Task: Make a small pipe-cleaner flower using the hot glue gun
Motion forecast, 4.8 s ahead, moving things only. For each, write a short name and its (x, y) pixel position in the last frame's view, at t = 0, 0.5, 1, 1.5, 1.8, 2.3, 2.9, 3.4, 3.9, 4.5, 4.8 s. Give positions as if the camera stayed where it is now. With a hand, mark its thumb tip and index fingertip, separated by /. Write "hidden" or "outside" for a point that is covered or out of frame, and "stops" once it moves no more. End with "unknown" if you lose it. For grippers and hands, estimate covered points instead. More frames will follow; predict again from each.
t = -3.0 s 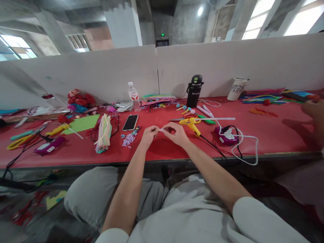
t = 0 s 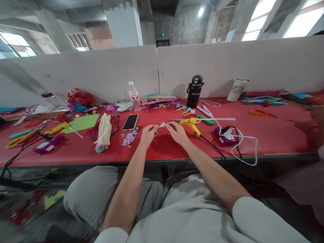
small pink and lilac pipe-cleaner flower: (163, 126) (164, 130) (164, 131) (164, 131) (164, 131) (159, 129) (159, 120) (156, 122) (155, 124) stops
yellow hot glue gun: (191, 124) (191, 124) (191, 124) (191, 124) (191, 124) (191, 124) (190, 123) (182, 119) (172, 126) stops
right hand: (167, 125)/(166, 126) (165, 132)/(163, 129) (165, 133)/(163, 132) (164, 133)/(163, 133) (165, 133)/(164, 133) (165, 126)/(165, 127) (190, 131)/(198, 136) (178, 126)/(179, 126) (166, 130)/(169, 133) stops

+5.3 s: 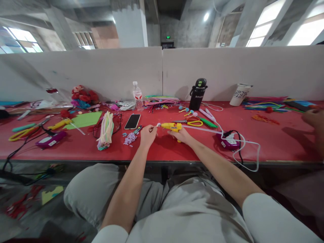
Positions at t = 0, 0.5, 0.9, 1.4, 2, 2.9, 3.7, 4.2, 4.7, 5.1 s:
small pink and lilac pipe-cleaner flower: (158, 126) (158, 125) (153, 120) (142, 118) (141, 119) (160, 121) (160, 122) (160, 122) (162, 124) (164, 125)
yellow hot glue gun: (173, 128) (173, 128) (181, 123) (182, 125) stops
tiny pipe-cleaner petal: hidden hidden hidden (150, 133) (149, 133) (162, 127) (162, 128) (163, 128) (165, 125) hidden
left hand: (156, 128)/(157, 133) (156, 127)/(157, 132) (151, 123)/(152, 127) (140, 123)/(142, 125) (140, 126)/(141, 127) (161, 126)/(161, 129) (163, 127)/(162, 131) (163, 128)/(163, 132) (163, 129)/(165, 132) (164, 129)/(166, 133)
right hand: (168, 132)/(170, 134) (168, 132)/(170, 134) (174, 125)/(175, 122) (182, 131)/(187, 128) (151, 134)/(150, 132) (163, 129)/(162, 128) (164, 129)/(163, 129) (164, 129)/(164, 131) (168, 125)/(168, 125) (167, 125)/(168, 126)

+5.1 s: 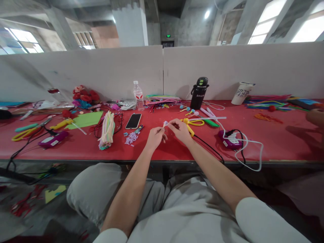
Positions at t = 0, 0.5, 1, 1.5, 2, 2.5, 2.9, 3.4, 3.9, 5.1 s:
yellow hot glue gun: (186, 124) (186, 124) (186, 124) (186, 124) (186, 124) (186, 124) (186, 124) (182, 124) (179, 125) (178, 126)
left hand: (165, 129)/(167, 132) (166, 129)/(167, 133) (166, 130)/(168, 133) (166, 129)/(168, 132) (166, 130)/(169, 133) (165, 128)/(166, 134) (162, 127)/(163, 130) stops
right hand: (168, 125)/(169, 125) (168, 125)/(168, 126) (169, 124)/(170, 125) (169, 125)/(171, 123) (169, 125)/(172, 124) (169, 126)/(172, 124) (170, 129)/(172, 132) (180, 131)/(186, 130) (175, 130)/(177, 133) (174, 131)/(178, 137)

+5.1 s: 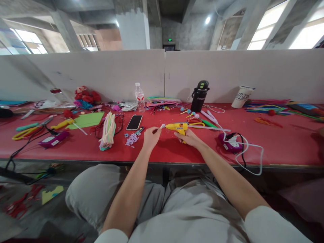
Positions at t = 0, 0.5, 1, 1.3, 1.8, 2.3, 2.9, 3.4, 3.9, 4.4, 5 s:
small pink and lilac pipe-cleaner flower: (163, 126) (162, 126) (161, 126) (156, 122) (146, 121) (142, 121) (149, 124) (162, 126) (163, 128) (163, 123) (163, 123)
yellow hot glue gun: (179, 128) (179, 128) (181, 127) (187, 126) (189, 127) stops
tiny pipe-cleaner petal: hidden hidden hidden hidden (153, 130) (153, 130) (152, 132) (165, 132) (163, 131) (163, 129) (166, 126)
left hand: (160, 130)/(162, 133) (160, 130)/(162, 133) (159, 128)/(161, 132) (153, 125)/(155, 127) (143, 124)/(145, 126) (139, 124)/(141, 126) (145, 126)/(147, 129) (159, 128)/(161, 131) stops
right hand: (175, 133)/(179, 139) (175, 133)/(180, 140) (176, 132)/(179, 138) (182, 130)/(185, 129) (190, 134)/(197, 133) (143, 147)/(145, 144) (152, 137)/(152, 138) (165, 132)/(167, 131) (164, 133)/(166, 133) (164, 129)/(164, 132) (168, 127)/(169, 128)

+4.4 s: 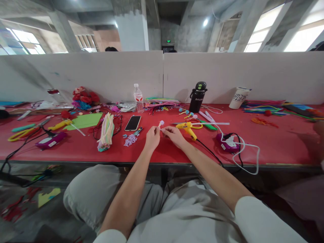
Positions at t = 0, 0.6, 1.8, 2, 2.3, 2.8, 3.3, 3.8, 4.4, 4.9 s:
right hand: (162, 130)/(163, 133) (167, 128)/(167, 129) (167, 127)/(168, 130) (168, 127)/(169, 129) (166, 128)/(169, 130) (167, 128)/(168, 130) (168, 127)/(168, 127) (166, 130)/(165, 128) stops

